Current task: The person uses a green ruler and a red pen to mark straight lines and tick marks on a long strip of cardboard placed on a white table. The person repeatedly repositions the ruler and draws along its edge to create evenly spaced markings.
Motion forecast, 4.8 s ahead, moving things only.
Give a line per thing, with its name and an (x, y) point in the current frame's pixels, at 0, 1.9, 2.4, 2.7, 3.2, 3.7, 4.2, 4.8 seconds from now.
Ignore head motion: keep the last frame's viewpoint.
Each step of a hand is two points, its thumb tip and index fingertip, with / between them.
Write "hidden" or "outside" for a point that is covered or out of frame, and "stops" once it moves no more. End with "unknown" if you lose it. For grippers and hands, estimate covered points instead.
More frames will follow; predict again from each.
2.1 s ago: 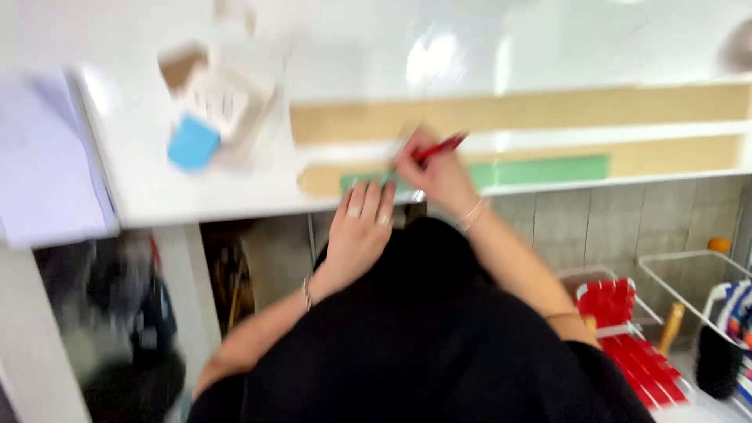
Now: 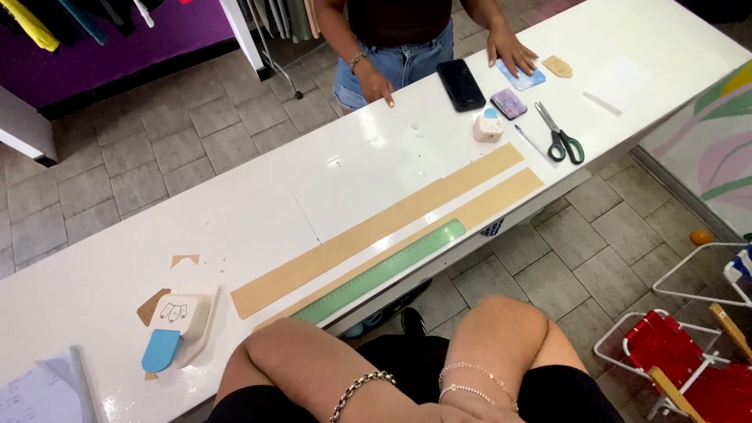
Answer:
red pen: hidden hidden hidden hidden (399, 270) (376, 275) (377, 271) (374, 269)

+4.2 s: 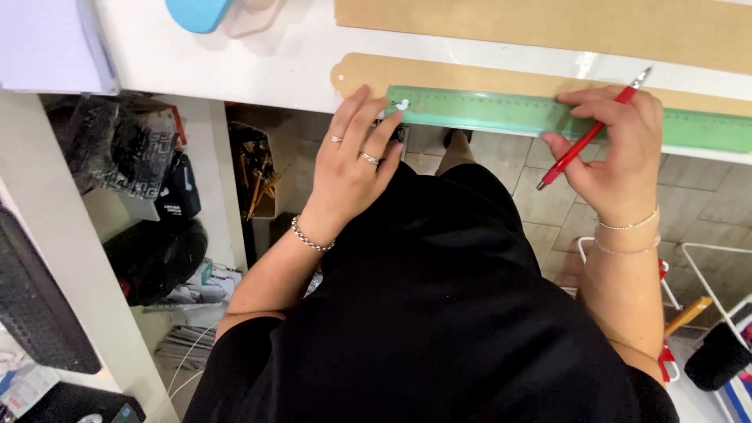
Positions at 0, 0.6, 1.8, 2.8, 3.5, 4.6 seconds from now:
red pen: (593, 128) (595, 124) (598, 126) (599, 125) (595, 123) (531, 67)
left hand: (397, 135)/(397, 116) (398, 131)/(397, 107) (398, 130)/(399, 107) (401, 131)/(400, 108) (426, 157)/(435, 103) (438, 169)/(434, 105)
right hand: (543, 131)/(576, 116) (542, 127)/(579, 114) (547, 126)/(582, 114) (547, 127)/(584, 113) (547, 128)/(577, 112) (477, 66)/(486, 70)

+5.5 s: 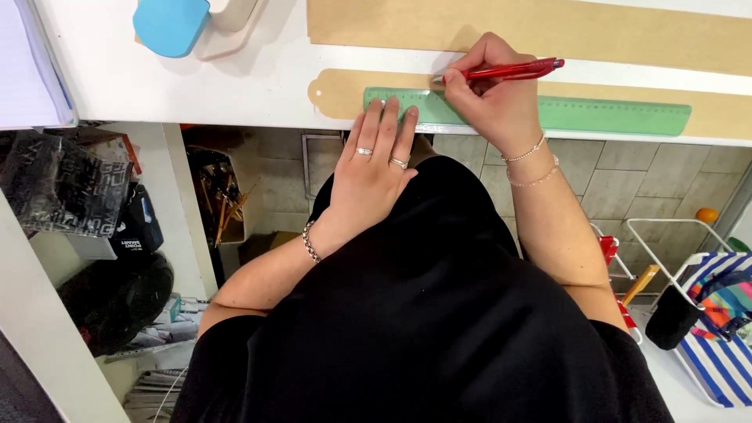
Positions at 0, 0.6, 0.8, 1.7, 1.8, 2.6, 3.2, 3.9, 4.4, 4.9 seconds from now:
red pen: (499, 72) (500, 71) (499, 70) (501, 71) (501, 70) (510, 64) (430, 61) (431, 61) (494, 36) (509, 69)
left hand: (419, 170)/(413, 110) (417, 173)/(413, 110) (416, 171)/(412, 110) (417, 170)/(413, 110) (417, 171)/(413, 110) (417, 172)/(412, 110) (406, 154)/(410, 111) (409, 157)/(410, 110) (406, 157)/(408, 111) (419, 163)/(410, 112)
right hand: (449, 71)/(459, 75) (448, 71)/(459, 75) (449, 72)/(460, 74) (449, 72)/(459, 76) (448, 70)/(460, 74) (451, 62)/(460, 63) (382, 67)/(392, 70) (381, 65)/(392, 68) (438, 38)/(453, 47) (454, 67)/(464, 71)

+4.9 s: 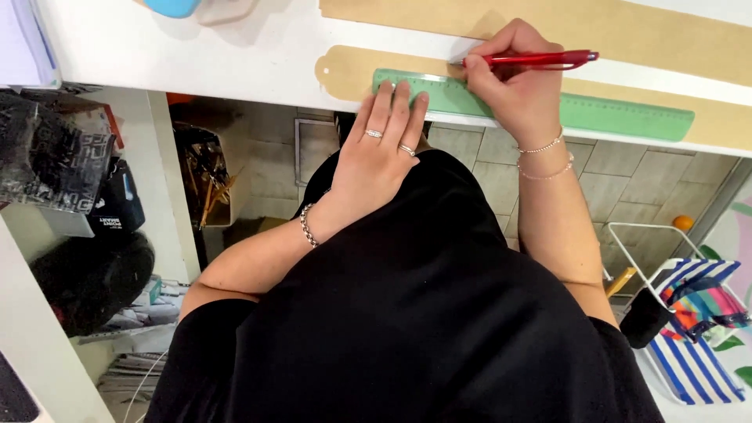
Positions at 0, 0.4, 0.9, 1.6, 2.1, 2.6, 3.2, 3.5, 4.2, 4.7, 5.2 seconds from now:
green ruler: (532, 108) (534, 106) (539, 106) (550, 106) (583, 111) (629, 116) (621, 113) stops
red pen: (526, 60) (524, 60) (521, 59) (581, 112) (612, 131) (642, 137) (641, 135) (647, 134) stops
left hand: (425, 152)/(423, 97) (424, 154)/(423, 96) (418, 158)/(424, 96) (421, 155)/(427, 97) (434, 138)/(455, 107) (470, 135)/(494, 107) (469, 139)/(489, 105) (468, 130)/(491, 101) (463, 125)/(491, 101) (463, 120)/(489, 100) (454, 119)/(496, 105)
right hand: (470, 54)/(481, 58) (466, 53)/(476, 58) (465, 55)/(475, 58) (542, 94)/(549, 77) (570, 124)/(598, 105) (596, 125)/(628, 108) (594, 126)/(629, 111) (600, 123)/(634, 108) stops

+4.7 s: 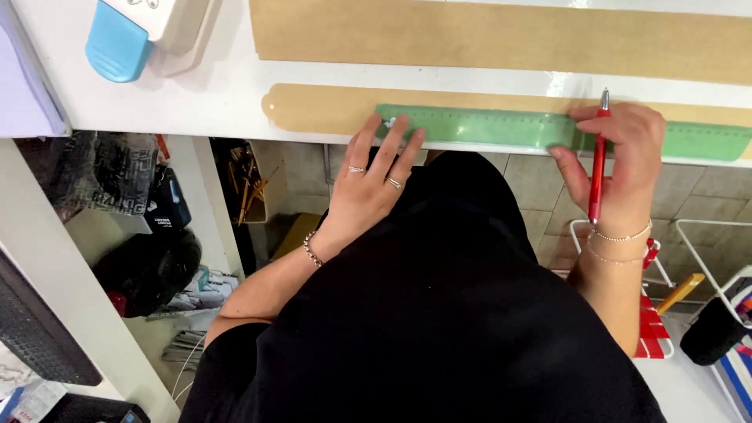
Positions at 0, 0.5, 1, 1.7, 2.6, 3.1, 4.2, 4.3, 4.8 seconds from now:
green ruler: (564, 133) (562, 133) (563, 134) (551, 139) stops
red pen: (599, 157) (599, 157) (602, 156) (514, 101) (508, 99) (514, 95) stops
right hand: (550, 144)/(583, 129) (552, 144)/(584, 129) (560, 140)/(583, 124) (455, 99)/(462, 101) (458, 104)/(462, 107) (461, 96)/(466, 100) (461, 91)/(466, 96) stops

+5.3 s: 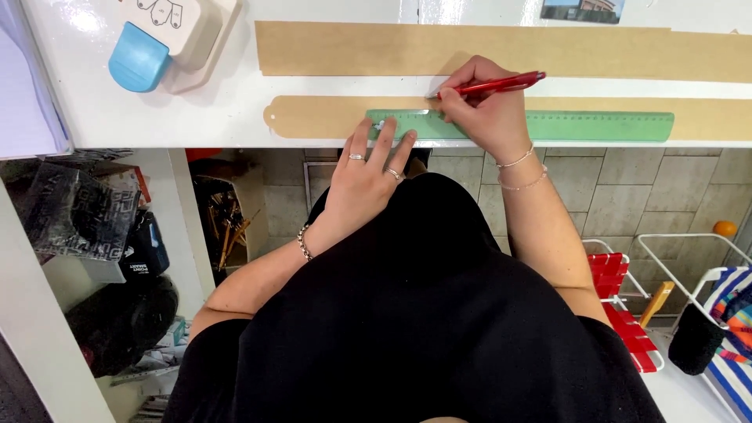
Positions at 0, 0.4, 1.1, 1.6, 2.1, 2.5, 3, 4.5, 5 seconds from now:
green ruler: (519, 126) (518, 127) (519, 125) (561, 124) (592, 120) (595, 117) (595, 117) (588, 116) (579, 118)
red pen: (488, 86) (483, 91) (532, 118) (580, 149) (605, 148) (609, 145) (609, 145) (625, 135) (542, 85)
left hand: (397, 155)/(410, 134) (396, 154)/(410, 133) (399, 163)/(409, 134) (422, 159)/(441, 134) (447, 150)/(461, 130) (450, 150)/(462, 130) (429, 151)/(475, 131) (443, 150)/(473, 132) (448, 151)/(470, 132)
right hand: (442, 90)/(448, 93) (441, 97)/(447, 101) (496, 103)/(484, 103) (544, 132)/(552, 129) (569, 131)/(579, 132) (573, 131)/(581, 130) (577, 128)/(583, 128) (613, 125)/(567, 99) (491, 97)/(494, 96)

